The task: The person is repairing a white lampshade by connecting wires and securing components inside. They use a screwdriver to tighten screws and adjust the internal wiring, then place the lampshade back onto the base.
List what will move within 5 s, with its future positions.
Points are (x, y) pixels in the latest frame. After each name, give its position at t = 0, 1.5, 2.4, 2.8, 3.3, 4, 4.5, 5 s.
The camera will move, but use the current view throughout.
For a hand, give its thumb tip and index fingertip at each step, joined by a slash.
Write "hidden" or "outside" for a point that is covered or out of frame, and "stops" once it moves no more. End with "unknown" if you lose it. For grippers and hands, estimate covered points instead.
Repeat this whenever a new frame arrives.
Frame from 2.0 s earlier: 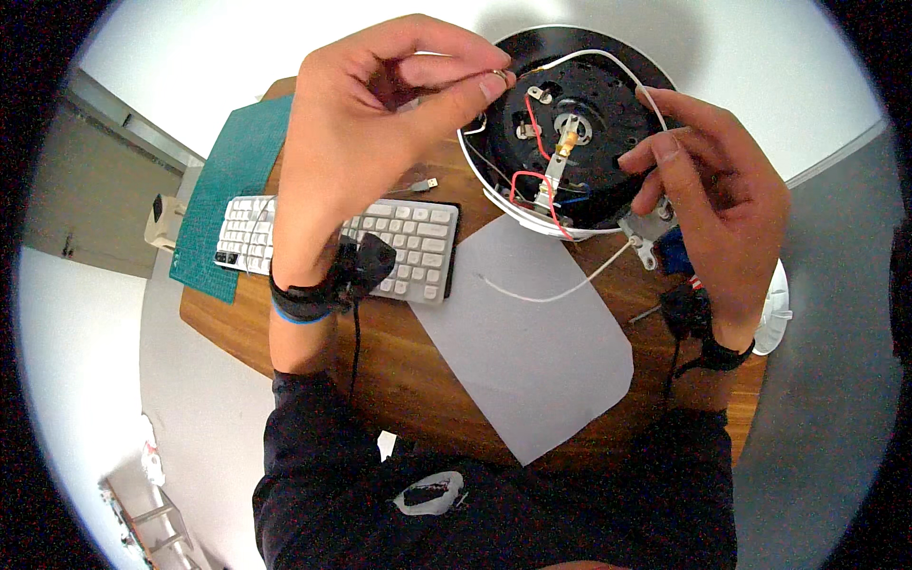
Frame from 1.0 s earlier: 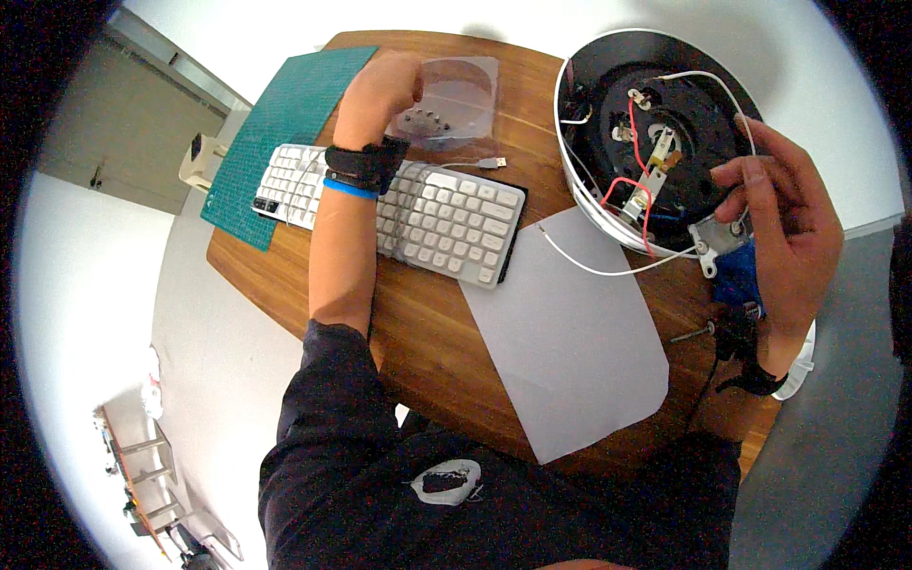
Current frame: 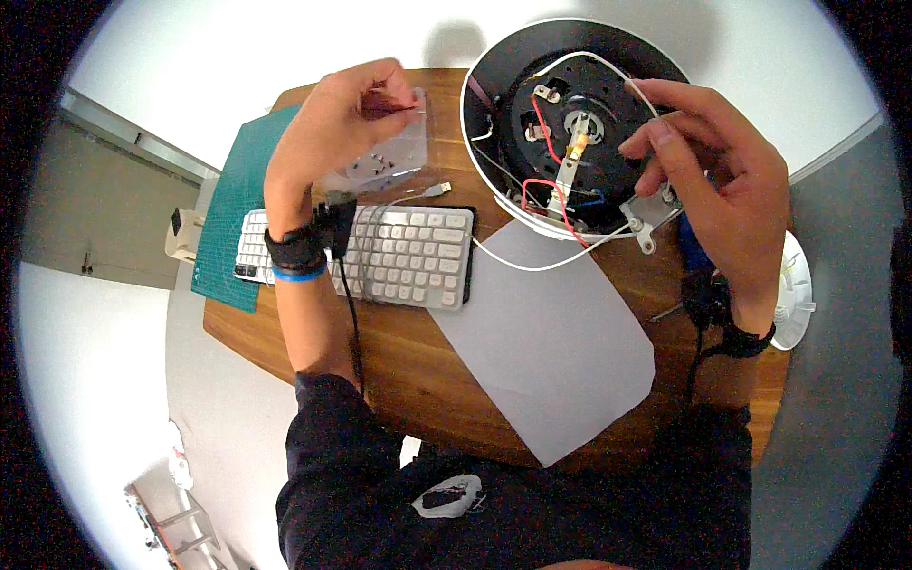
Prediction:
gray connector bracket with white wires: (648, 212) (641, 221) (657, 214) (670, 186) (677, 153) (661, 178) (666, 160) (663, 155)
small metal screw: (416, 108) (519, 101) (512, 97) (528, 97) (530, 97) (535, 103) (531, 94) (531, 75)
left hand: (401, 123)/(395, 113) (503, 109)/(496, 72) (494, 99)/(492, 66) (510, 111)/(498, 74) (523, 111)/(512, 80) (532, 112)/(509, 103) (518, 103)/(504, 97) (519, 79)/(485, 86)
right hand: (652, 129)/(630, 86) (642, 138)/(619, 92) (652, 127)/(623, 89) (655, 107)/(627, 84) (639, 87)/(621, 73) (562, 99)/(550, 77) (540, 103)/(537, 88) (541, 84)/(535, 77)

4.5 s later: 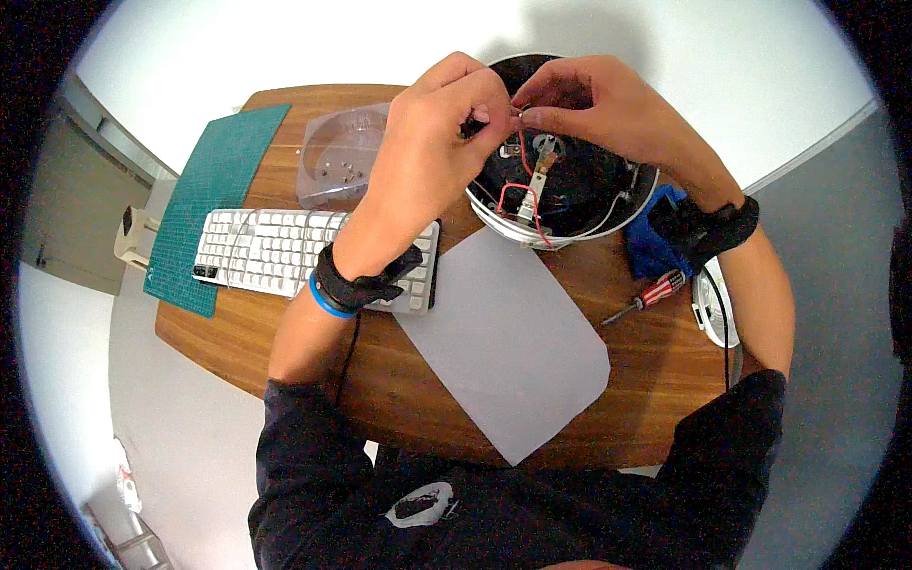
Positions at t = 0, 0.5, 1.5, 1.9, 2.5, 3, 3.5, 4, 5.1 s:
white lampshade housing with black interior: (556, 154) (556, 154) (553, 152) (562, 156) (583, 173) (585, 179) (584, 188) (581, 198) (577, 205)
gray connector bracket with white wires: (628, 178) (628, 173) (626, 181) (630, 188) (640, 197) (635, 213) (634, 214) (641, 232) (638, 245)
small metal screw: (516, 114) (520, 96) hidden hidden hidden hidden hidden hidden hidden
left hand: (504, 121)/(495, 113) (509, 99)/(482, 101) (498, 130)/(497, 109) (509, 135)/(510, 110) (545, 141)/(544, 106) (541, 144)/(540, 102) (541, 179)/(532, 145) (556, 194)/(541, 148) (554, 194)/(526, 155)
right hand: (523, 122)/(518, 110) (528, 105)/(520, 99) (537, 104)/(539, 102) (550, 121)/(548, 116) (563, 122)/(559, 114) (562, 147)/(553, 133) (562, 161)/(556, 150) (570, 175)/(567, 165) (585, 175)/(576, 155)

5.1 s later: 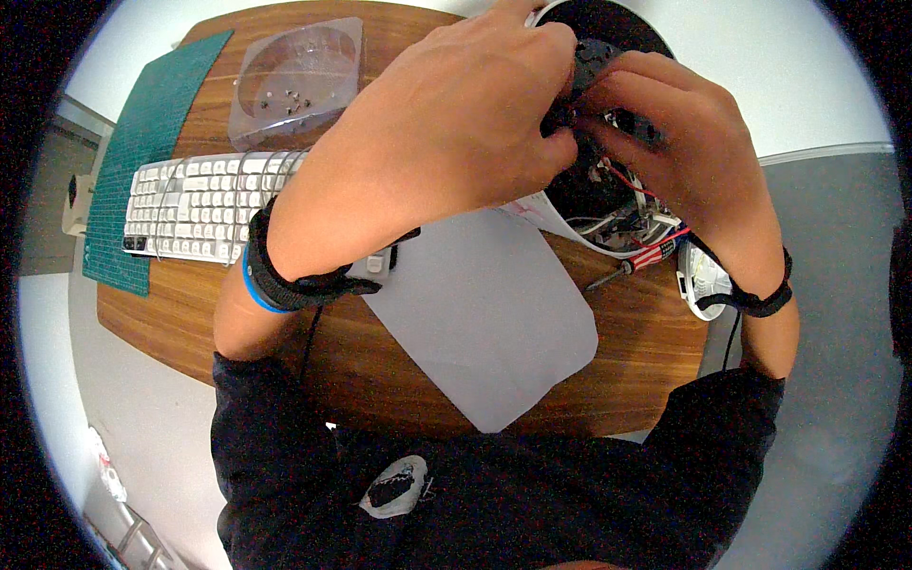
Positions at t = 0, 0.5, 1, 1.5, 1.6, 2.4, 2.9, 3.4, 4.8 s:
white lampshade housing with black interior: (591, 160) (588, 160) (587, 160) (592, 155) (591, 155) (587, 151) (584, 138) (604, 123) (591, 90)
stars-and-stripes screwdriver: (640, 259) (640, 259) (640, 259) (640, 259) (640, 259) (640, 259) (640, 259) (630, 258) (715, 221)
gray connector bracket with white wires: (658, 221) (659, 220) (651, 225) (647, 219) (646, 220) (643, 219) (647, 220) (659, 196) hidden
left hand: (582, 149)/(547, 90) (581, 147)/(547, 85) (579, 144)/(549, 85) (581, 139)/(559, 76) (584, 137)/(559, 73) (582, 139)/(566, 67) (563, 123)/(579, 66) (543, 112)/(548, 85) (559, 188)/(597, 137)
right hand: (603, 124)/(598, 99) (603, 126)/(599, 100) (600, 128)/(596, 102) (603, 125)/(591, 96) (603, 121)/(593, 93) (595, 124)/(589, 95) (615, 115)/(614, 81) (658, 257)/(647, 246) (708, 237)/(733, 217)

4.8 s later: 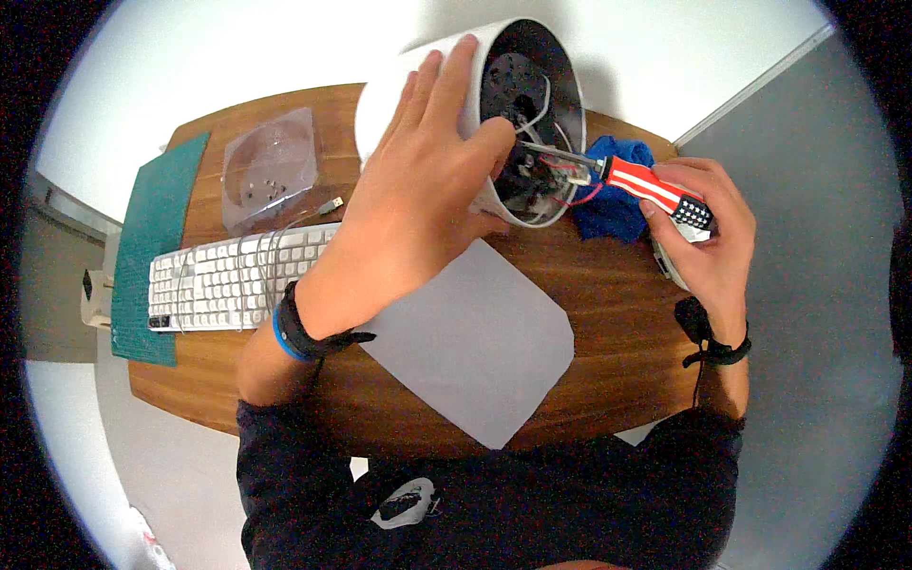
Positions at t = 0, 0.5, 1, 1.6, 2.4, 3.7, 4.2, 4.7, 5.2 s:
white lampshade housing with black interior: (484, 114) (494, 94) (505, 95) (520, 94) hidden (514, 97) (514, 95) stops
stars-and-stripes screwdriver: (634, 181) (626, 187) (608, 189) (596, 190) (592, 191) (585, 191) (593, 182) (600, 166) (601, 164)
left hand: (491, 206)/(495, 150) (490, 197)/(519, 124) (485, 197)/(546, 119) (489, 196)/(554, 82) unknown
right hand: (648, 202)/(660, 172) (633, 207)/(650, 185) (625, 205)/(641, 184) (615, 205)/(633, 180) (613, 210)/(630, 184) (612, 210)/(619, 177) (617, 199)/(636, 164) (628, 189)/(641, 152) (633, 183)/(643, 156)

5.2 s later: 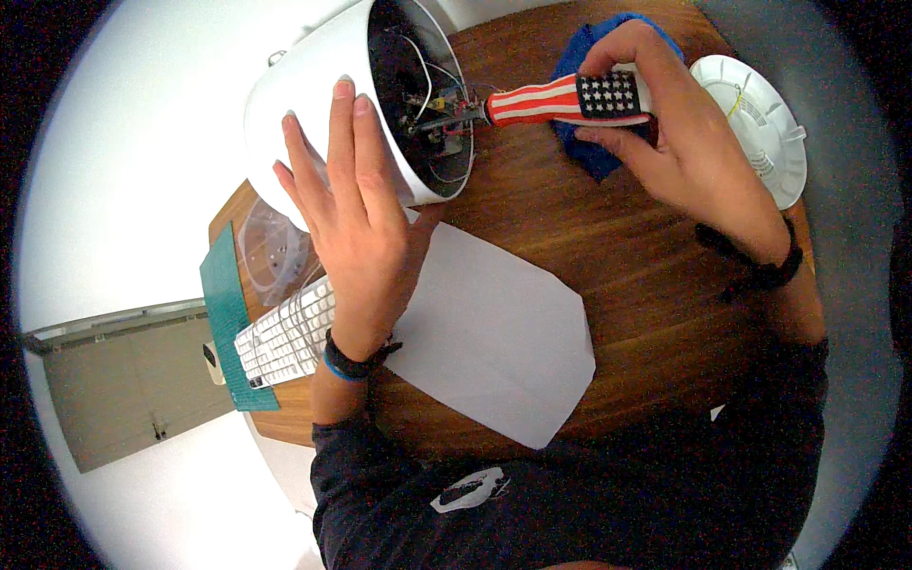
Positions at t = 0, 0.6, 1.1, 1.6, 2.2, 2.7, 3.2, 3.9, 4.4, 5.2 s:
stars-and-stripes screwdriver: (534, 103) (528, 108) (528, 117) (533, 116) (526, 121) (525, 127) (525, 124) (527, 116) (524, 99) (522, 102)
right hand: (584, 114)/(585, 65) (580, 137)/(586, 81) (580, 141)/(579, 95) (580, 134)/(581, 90) (574, 154)/(572, 105) (565, 166)/(565, 116) (568, 146)/(562, 102) (578, 137)/(567, 92) (575, 115)/(575, 77) (555, 118)/(572, 84)

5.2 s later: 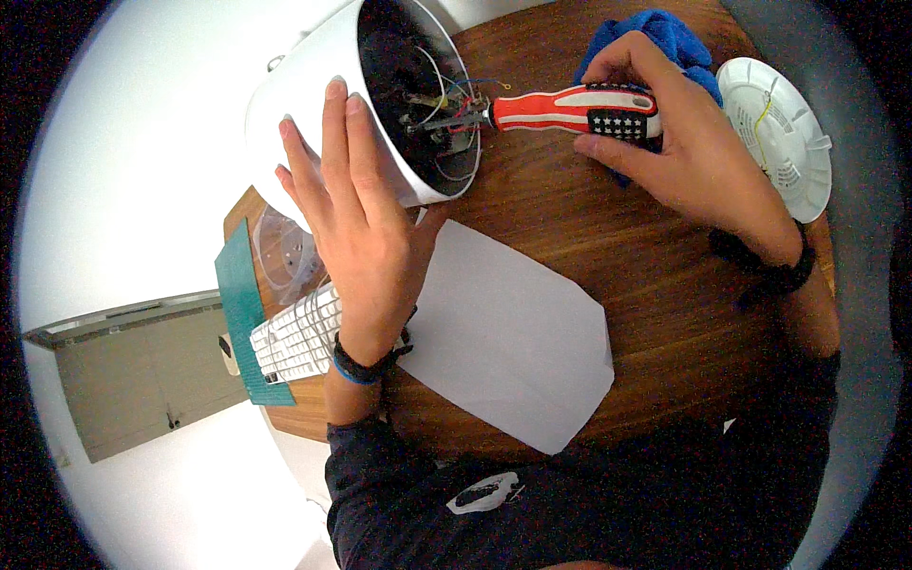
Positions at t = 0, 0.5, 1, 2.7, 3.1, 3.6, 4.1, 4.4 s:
right hand: (572, 128)/(590, 91) (581, 146)/(587, 99) (588, 148)/(591, 106) (597, 125)/(589, 81) (597, 114)/(588, 75) (596, 111)/(595, 103) (597, 158)/(593, 104) (603, 156)/(599, 106)

